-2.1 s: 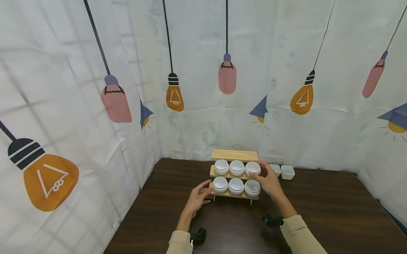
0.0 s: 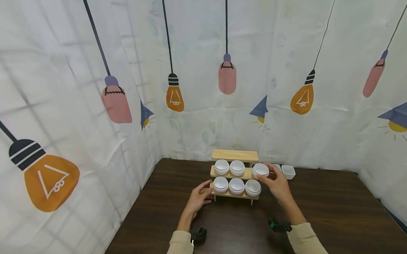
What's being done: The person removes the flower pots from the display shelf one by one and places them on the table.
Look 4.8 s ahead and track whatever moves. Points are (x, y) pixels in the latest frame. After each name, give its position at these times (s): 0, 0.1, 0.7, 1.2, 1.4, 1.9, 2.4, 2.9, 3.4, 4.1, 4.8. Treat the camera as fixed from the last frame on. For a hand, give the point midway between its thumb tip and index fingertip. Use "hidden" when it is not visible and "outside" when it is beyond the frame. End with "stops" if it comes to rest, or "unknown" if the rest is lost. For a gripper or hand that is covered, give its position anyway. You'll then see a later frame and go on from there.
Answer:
round white flower pot: (261, 171) (262, 171) (266, 172) (270, 175) (271, 175) (274, 178) (274, 179) (275, 180) stops
right hand: (256, 170) (257, 170) (262, 171) (266, 173) (267, 174) (269, 177) (270, 179) (271, 181) stops

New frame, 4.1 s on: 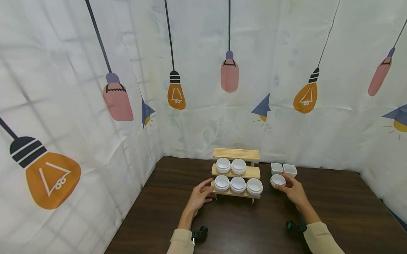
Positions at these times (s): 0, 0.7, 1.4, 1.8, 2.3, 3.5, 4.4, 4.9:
right hand: (273, 182) (274, 181) (273, 181) (274, 180) (274, 181) (275, 180) (268, 172) (251, 168)

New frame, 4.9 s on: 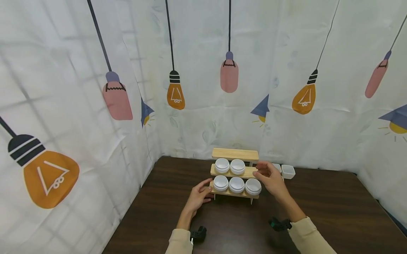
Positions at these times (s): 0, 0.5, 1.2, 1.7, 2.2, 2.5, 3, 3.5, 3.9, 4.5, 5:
round white flower pot: (237, 167) (237, 167) (237, 167) (237, 166) (238, 166) (238, 166) (238, 166) (239, 165) (241, 165) (246, 166) (250, 167)
right hand: (250, 168) (241, 166) (235, 165) (234, 165) (233, 166) (234, 167) (234, 166) (235, 165) (236, 166) (241, 166) (246, 168)

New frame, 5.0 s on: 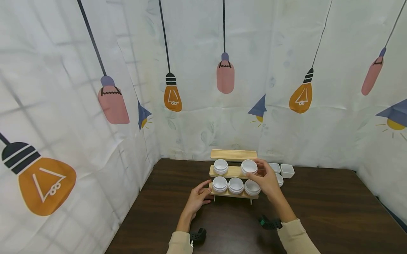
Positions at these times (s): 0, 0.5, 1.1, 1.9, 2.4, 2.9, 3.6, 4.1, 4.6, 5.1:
round white flower pot: (249, 167) (254, 169) (261, 172) (269, 174) (276, 175) (279, 177) (286, 179) (291, 181) (293, 182) (294, 183)
right hand: (244, 168) (249, 170) (256, 173) (266, 175) (272, 176) (276, 178) (284, 179) (288, 181) (291, 183) (292, 183)

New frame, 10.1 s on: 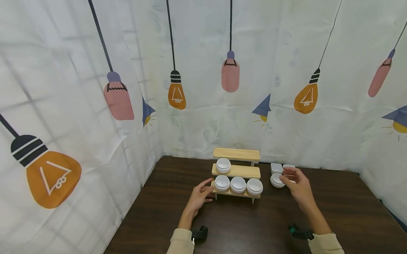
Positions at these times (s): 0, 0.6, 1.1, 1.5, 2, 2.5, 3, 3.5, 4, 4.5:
right hand: (278, 173) (254, 170) (240, 166) (232, 165) (227, 164) (223, 164) (220, 165) stops

